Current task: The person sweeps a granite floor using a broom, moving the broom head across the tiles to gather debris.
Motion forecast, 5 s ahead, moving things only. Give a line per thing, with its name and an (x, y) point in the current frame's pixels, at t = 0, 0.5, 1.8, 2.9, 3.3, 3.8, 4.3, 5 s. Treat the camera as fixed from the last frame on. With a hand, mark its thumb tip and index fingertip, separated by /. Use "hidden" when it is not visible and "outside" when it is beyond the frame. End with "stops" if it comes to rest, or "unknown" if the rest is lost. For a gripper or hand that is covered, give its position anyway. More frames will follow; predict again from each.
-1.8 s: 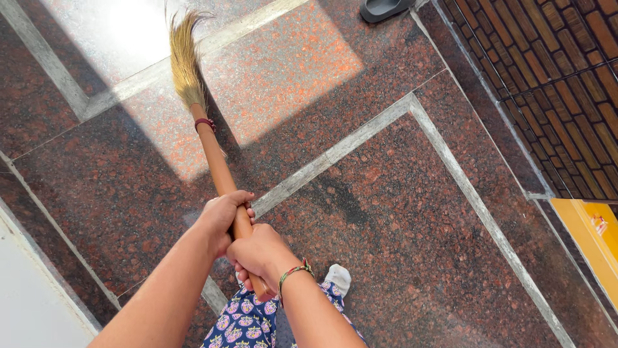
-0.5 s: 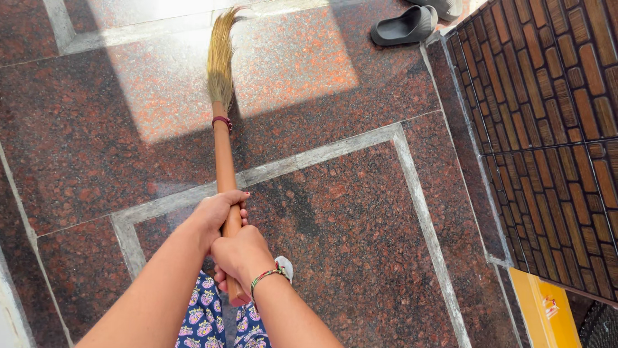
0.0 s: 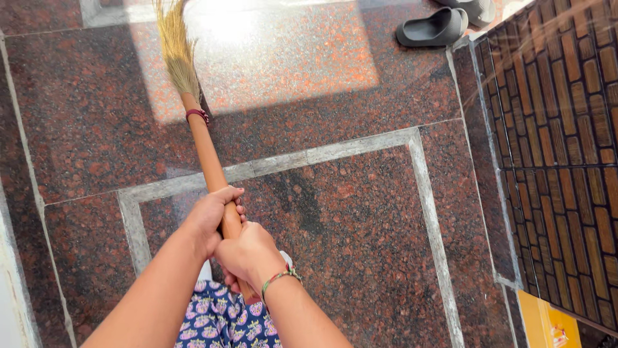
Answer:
grass broom with orange handle: (205, 145) (219, 157) (191, 238) (192, 296) (233, 306) (182, 339) (219, 334) (243, 331)
left hand: (242, 190)/(236, 200) (247, 203)/(241, 211) (240, 257)/(235, 267) (249, 313)/(246, 317) (270, 333)/(265, 338) outside outside outside
right hand: (223, 252)/(225, 255) (221, 264)/(220, 268) outside/(229, 347) outside outside outside outside outside

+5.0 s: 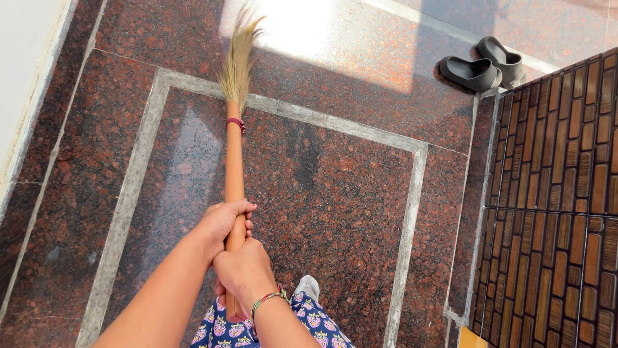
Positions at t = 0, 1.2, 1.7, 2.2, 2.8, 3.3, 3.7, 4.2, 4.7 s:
grass broom with orange handle: (235, 155) (251, 192) (239, 180) (248, 187) (271, 186) (256, 193) (267, 189) (266, 198) (271, 200)
left hand: (254, 206)/(247, 211) (271, 235)/(264, 242) (267, 228)/(259, 235) (268, 232)/(261, 238) (289, 231)/(282, 243) (272, 228)/(265, 242) (284, 230)/(278, 242) (279, 235)/(273, 247) (272, 245)/(267, 253)
right hand: (222, 261)/(222, 262) (245, 296)/(246, 302) (251, 294)/(250, 295) (243, 294)/(243, 297) (269, 302)/(269, 303) (249, 296)/(253, 303) (268, 303)/(268, 303) (257, 307)/(260, 310) (240, 307)/(239, 313)

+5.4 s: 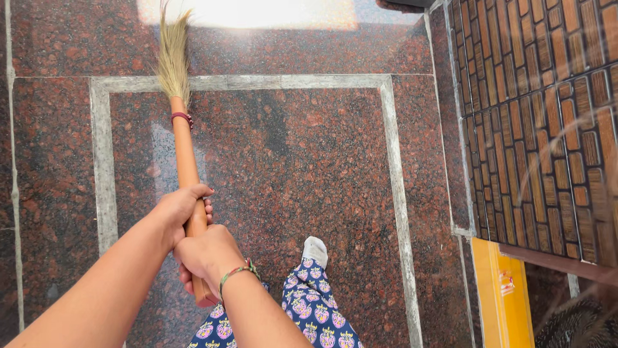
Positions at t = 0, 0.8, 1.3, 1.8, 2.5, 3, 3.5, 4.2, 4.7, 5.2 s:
grass broom with orange handle: (184, 147) (192, 157) (247, 174) (233, 175) (260, 186) (271, 184) (252, 140) (251, 136) (234, 119) (235, 116)
left hand: (212, 191)/(205, 199) (216, 201)/(208, 208) (252, 222)/(246, 228) (246, 219)/(239, 225) (262, 218)/(253, 225) (268, 217)/(260, 224) (251, 184)/(242, 187) (241, 184)/(232, 189) (233, 173)/(225, 179) (231, 167)/(223, 171)
right hand: (180, 253)/(182, 257) (181, 264)/(182, 265) (212, 277)/(210, 282) (221, 287)/(220, 287) (213, 277)/(212, 280) (219, 264)/(216, 271) (198, 222)/(199, 222) (175, 210)/(175, 214) (165, 207)/(163, 211) (165, 190)/(163, 195)

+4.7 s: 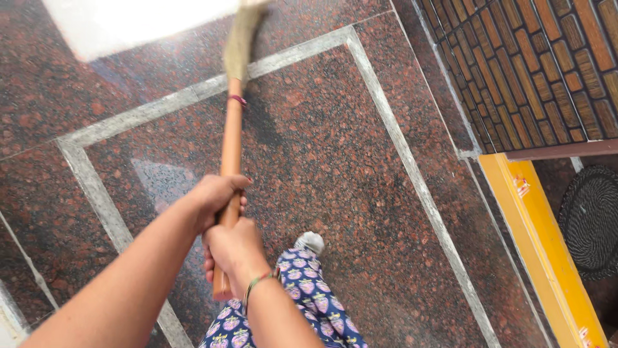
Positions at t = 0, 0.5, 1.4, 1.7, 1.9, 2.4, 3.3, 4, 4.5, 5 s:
grass broom with orange handle: (233, 130) (231, 127) (253, 84) (276, 64) (277, 62) (235, 39) (172, 6) (174, 40) (221, 70) (194, 83)
left hand: (249, 182)/(244, 191) (244, 177)/(238, 184) (266, 137)/(260, 145) (280, 125)/(275, 131) (278, 120)/(271, 126) (250, 102)/(244, 109) (185, 77)/(177, 82) (179, 103)/(171, 108) (218, 131)/(207, 136) (203, 148)/(195, 153)
right hand: (207, 240)/(209, 244) (199, 224)/(199, 229) (233, 177)/(235, 180) (250, 159)/(250, 164) (242, 146)/(244, 152) (218, 133)/(220, 134) (118, 104)/(118, 103) (112, 130)/(114, 131) (147, 155)/(147, 160) (141, 189)/(143, 191)

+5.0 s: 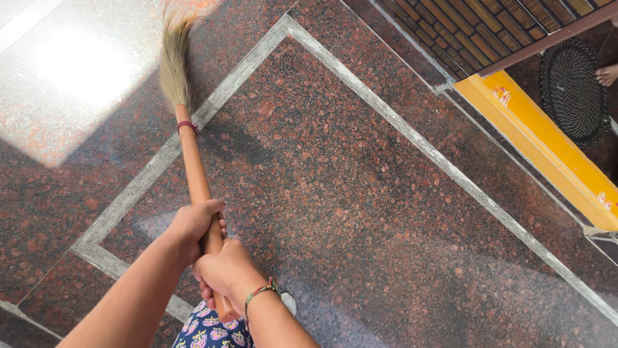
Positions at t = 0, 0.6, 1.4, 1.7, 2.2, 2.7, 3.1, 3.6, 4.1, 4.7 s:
grass broom with orange handle: (192, 157) (236, 185) (243, 216) (211, 212) (230, 238) (179, 236) (219, 237) (198, 250) (235, 266) (265, 275)
left hand: (224, 205)/(220, 214) (261, 219)/(257, 227) (262, 253)/(257, 263) (240, 252)/(235, 258) (248, 277)/(244, 285) (214, 274)/(211, 284) (236, 279)/(230, 289) (227, 289)/(223, 299) (251, 301)/(248, 310) (280, 318)/(275, 328)
right hand: (199, 272)/(201, 273) (239, 292)/(243, 292) (232, 331)/(235, 336) (214, 334)/(217, 335) outside outside outside outside outside outside

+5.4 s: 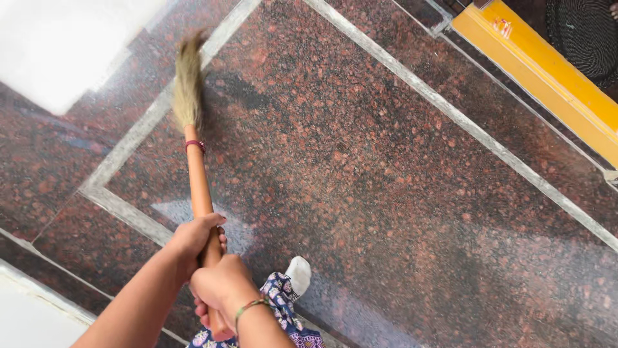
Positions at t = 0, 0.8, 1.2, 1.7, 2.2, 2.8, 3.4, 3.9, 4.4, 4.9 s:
grass broom with orange handle: (198, 174) (184, 195) (209, 180) (209, 163) (254, 156) (278, 131) (287, 116) (317, 115) (306, 89) (312, 58)
left hand: (224, 220)/(220, 228) (213, 239)/(208, 249) (234, 231)/(229, 240) (234, 206)/(229, 217) (267, 199)/(265, 206) (293, 179)/(288, 189) (300, 162)/(296, 172) (320, 161)/(316, 172) (319, 138)/(314, 148) (310, 108)/(303, 119)
right hand: (199, 286)/(199, 288) (182, 314)/(182, 319) (195, 304)/(196, 306) (198, 275)/(200, 275) (224, 257)/(224, 261) (264, 234)/(267, 240) (279, 207)/(284, 213) (296, 202)/(299, 208) (306, 183)/(308, 185) (283, 133)/(286, 137)

